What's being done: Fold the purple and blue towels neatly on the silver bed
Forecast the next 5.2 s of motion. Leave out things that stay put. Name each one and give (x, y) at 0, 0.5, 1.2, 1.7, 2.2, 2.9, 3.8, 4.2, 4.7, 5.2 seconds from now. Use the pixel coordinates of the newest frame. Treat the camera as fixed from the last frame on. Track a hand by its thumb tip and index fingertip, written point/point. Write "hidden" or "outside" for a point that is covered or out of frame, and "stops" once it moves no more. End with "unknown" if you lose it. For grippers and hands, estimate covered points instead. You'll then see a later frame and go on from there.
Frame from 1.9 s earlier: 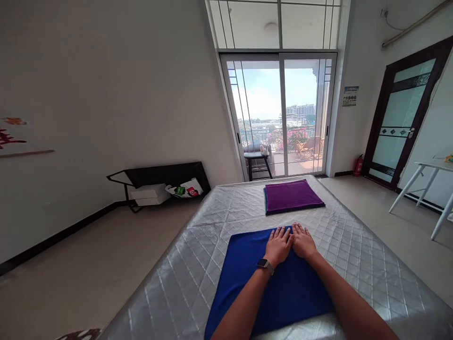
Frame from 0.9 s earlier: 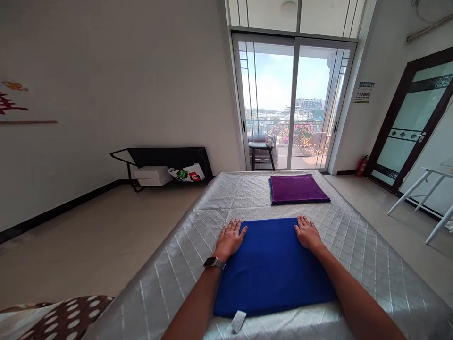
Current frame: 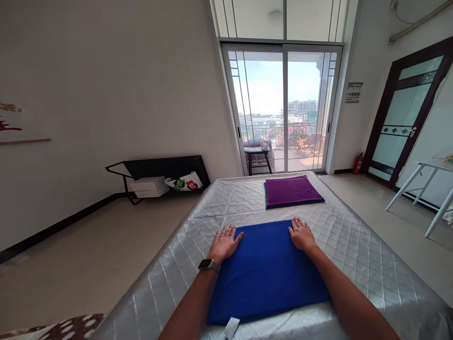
left hand: (241, 234)/(234, 225) (289, 233)/(288, 222) (248, 235)/(241, 227) (248, 235)/(242, 226) (295, 249)/(293, 236) (246, 266)/(239, 251) (302, 267)/(297, 249) (247, 275)/(247, 258) (242, 280)/(236, 260) (249, 272)/(237, 258)
right hand: (289, 227)/(292, 217) (289, 227)/(290, 218) (290, 227)/(292, 217) (292, 236)/(295, 225) (292, 237)/(294, 225) (295, 242)/(296, 229) (301, 270)/(299, 251) (297, 269)/(300, 250) (302, 272)/(304, 253) (303, 275)/(305, 255)

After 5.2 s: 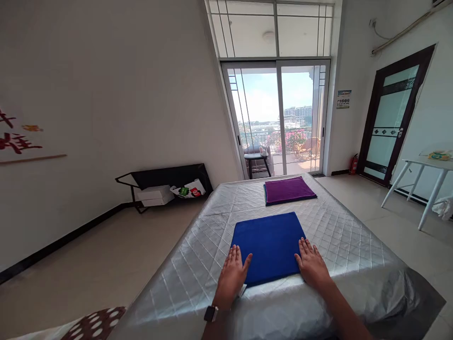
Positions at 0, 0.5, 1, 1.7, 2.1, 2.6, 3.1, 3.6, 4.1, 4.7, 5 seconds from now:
left hand: (252, 255)/(242, 245) (295, 252)/(289, 239) unknown
right hand: (296, 253)/(298, 239) (298, 255)/(297, 240) (297, 253)/(298, 240) (290, 230)/(294, 221) (289, 231)/(293, 222) (290, 231)/(293, 222) (287, 224)/(289, 216) (284, 220)/(288, 212) stops

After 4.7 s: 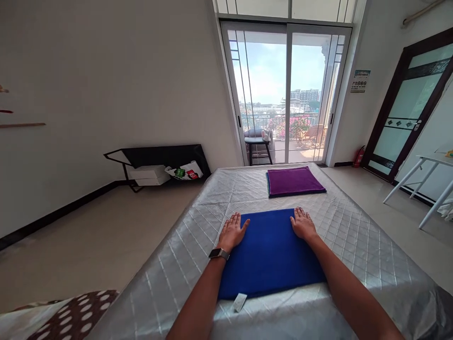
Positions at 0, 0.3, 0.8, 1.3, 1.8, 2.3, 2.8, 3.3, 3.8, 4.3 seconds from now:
left hand: (247, 221)/(238, 214) (248, 221)/(239, 214) (247, 220)/(239, 213) (263, 216)/(259, 209) (278, 224)/(272, 215) (247, 228)/(237, 221) (247, 228)/(237, 221) (285, 243)/(281, 229) (264, 260)/(258, 242) (241, 266)/(234, 248)

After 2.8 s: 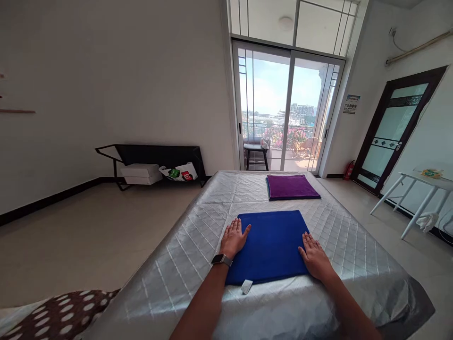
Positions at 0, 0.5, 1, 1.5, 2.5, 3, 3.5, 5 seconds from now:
left hand: (249, 226)/(239, 220) (285, 239)/(281, 228) (265, 254)/(259, 240) (244, 260)/(237, 244) (277, 244)/(270, 232) (253, 250)/(242, 237) (252, 251)/(242, 238) (254, 220)/(245, 214)

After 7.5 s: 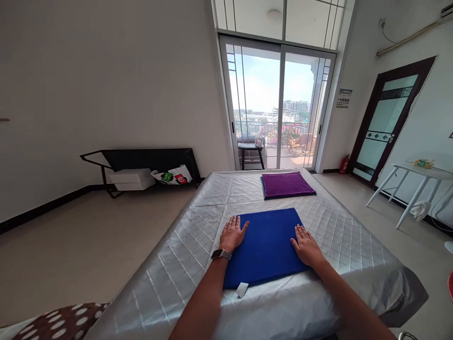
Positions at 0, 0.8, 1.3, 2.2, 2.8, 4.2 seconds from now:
left hand: (247, 222)/(237, 217) (268, 257)/(267, 242) (238, 267)/(239, 255) (282, 241)/(276, 229) (241, 250)/(232, 238) (239, 225)/(235, 219)
right hand: (291, 238)/(294, 226) (291, 238)/(294, 226) (296, 250)/(299, 236) (297, 254)/(300, 238) (296, 249)/(298, 235) (285, 216)/(288, 208)

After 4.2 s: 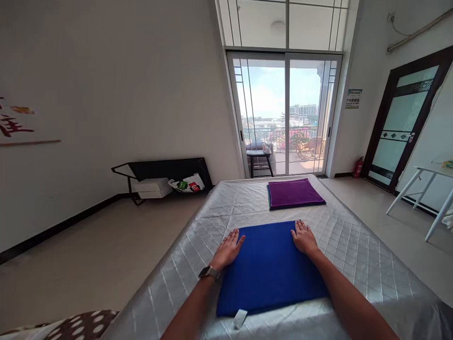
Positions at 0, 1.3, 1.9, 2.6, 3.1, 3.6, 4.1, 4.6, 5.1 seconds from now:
blue towel: (270, 263) (273, 262) (273, 259) (273, 258) (279, 272) (297, 260) (318, 311) (295, 176) (291, 191)
left hand: (243, 238)/(240, 232) (227, 305)/(231, 304) (220, 303)/(228, 293) (220, 307)/(227, 296) (211, 296)/(217, 282) (214, 226)/(214, 214) (212, 271)/(212, 273) (257, 161)/(261, 163) (271, 204)/(275, 205)
right hand: (291, 229)/(295, 220) (327, 291)/(319, 293) (326, 289)/(315, 286) (323, 270)/(318, 270) (347, 269)/(339, 263) (372, 216)/(364, 209) (425, 253)/(411, 241) (330, 153)/(329, 154) (320, 197)/(316, 197)

